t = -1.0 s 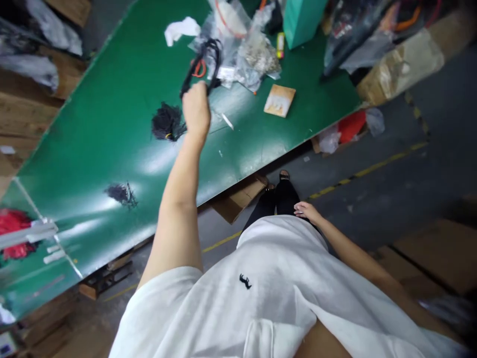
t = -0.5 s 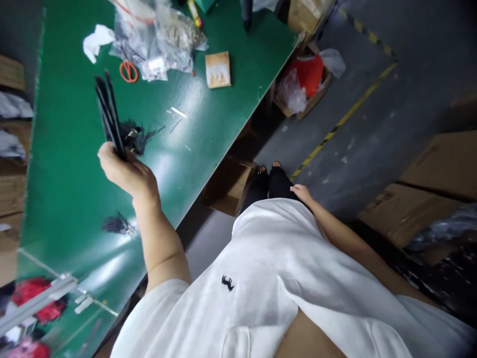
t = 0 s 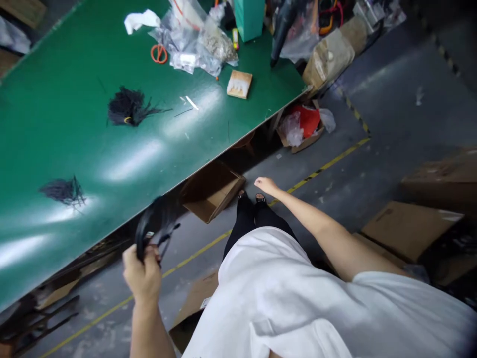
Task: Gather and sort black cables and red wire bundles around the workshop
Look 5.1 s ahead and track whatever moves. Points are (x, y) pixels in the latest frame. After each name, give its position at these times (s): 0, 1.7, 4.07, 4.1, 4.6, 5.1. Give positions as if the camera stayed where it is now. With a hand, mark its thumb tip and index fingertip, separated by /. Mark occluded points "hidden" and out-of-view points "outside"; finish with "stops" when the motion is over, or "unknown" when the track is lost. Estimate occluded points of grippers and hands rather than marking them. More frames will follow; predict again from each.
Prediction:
coiled black cable: (154, 229) outside hidden hidden hidden outside
left hand: (150, 247)/(147, 244) outside unknown
right hand: (255, 184)/(254, 186) (118, 313)/(128, 306) outside outside outside outside

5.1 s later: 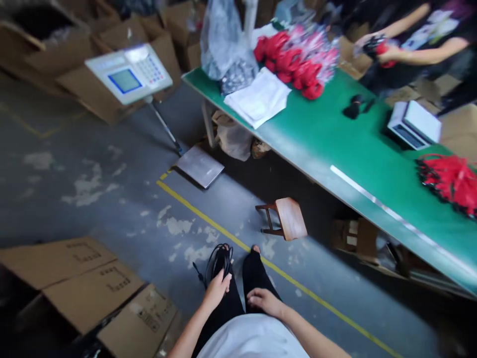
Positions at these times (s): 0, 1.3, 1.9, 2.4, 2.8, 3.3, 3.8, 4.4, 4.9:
coiled black cable: (218, 264) outside outside outside outside outside outside outside outside
left hand: (232, 272)/(230, 276) outside outside outside outside outside outside outside unknown
right hand: (249, 299)/(247, 299) outside outside outside outside outside outside outside outside

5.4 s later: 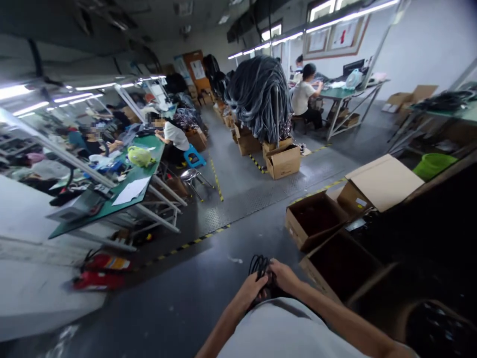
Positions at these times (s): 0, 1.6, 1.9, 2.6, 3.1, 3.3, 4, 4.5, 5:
coiled black cable: (261, 271) (322, 128) (348, 120) (400, 105) (434, 102) (451, 95) (467, 88) outside outside
left hand: (269, 276)/(268, 282) (323, 127)/(321, 135) (344, 122)/(342, 125) (405, 95)/(398, 103) (443, 93)/(435, 99) (463, 83)/(454, 89) (473, 82)/(472, 81) outside outside
right hand: (271, 275)/(267, 278) (325, 130)/(324, 130) (356, 117)/(357, 121) (417, 109)/(416, 114) (435, 108)/(431, 109) (459, 100)/(457, 104) outside outside outside

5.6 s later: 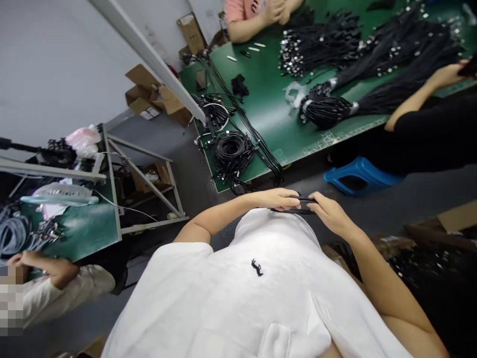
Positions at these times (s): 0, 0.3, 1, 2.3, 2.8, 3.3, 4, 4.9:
coiled black cable: (300, 204) (298, 209) (295, 196) (264, 179) (260, 180) (273, 197) (281, 223) (309, 225)
left hand: (304, 204)/(299, 209) (303, 204)/(296, 214) (295, 195)/(296, 190) (260, 182)/(262, 185) (257, 181)/(260, 185) (274, 186)/(273, 195) (279, 204)/(285, 214) (309, 200)/(311, 208)
right hand: (306, 202)/(305, 204) (302, 208)/(305, 214) (297, 190)/(295, 191) (238, 149)/(240, 146) (242, 171)/(242, 167) (289, 194)/(288, 199) (304, 215)/(302, 217) (286, 237)/(281, 229)

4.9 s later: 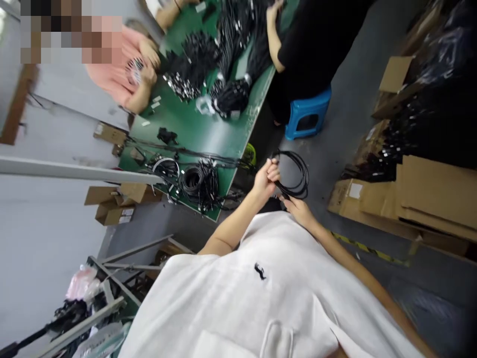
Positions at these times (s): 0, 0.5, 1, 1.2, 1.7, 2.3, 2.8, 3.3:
coiled black cable: (289, 176) (287, 161) (242, 154) (210, 153) (195, 182) (148, 181) (141, 180) (189, 183)
left hand: (271, 159)/(275, 162) (281, 150)/(284, 163) (238, 159)/(244, 164) (190, 163)/(196, 162) (198, 192)/(197, 191) (159, 195)/(162, 193) (163, 195)/(162, 194) (199, 190)/(200, 190)
right hand: (284, 201)/(279, 199) (304, 182)/(287, 193) (257, 158)/(260, 166) (221, 150)/(228, 153) (196, 168)/(198, 167) (208, 182)/(202, 183) (209, 185)/(201, 185) (260, 186)/(260, 187)

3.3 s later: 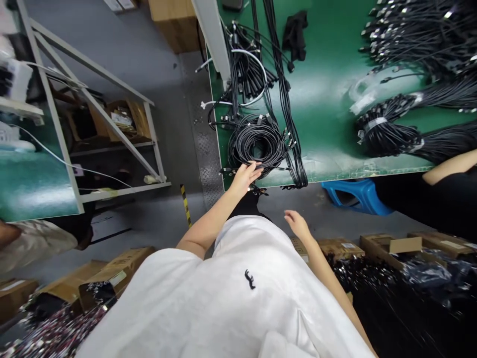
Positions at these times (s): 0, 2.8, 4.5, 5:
left hand: (254, 163)/(255, 163) outside unknown
right hand: (286, 216)/(283, 212) outside outside unknown

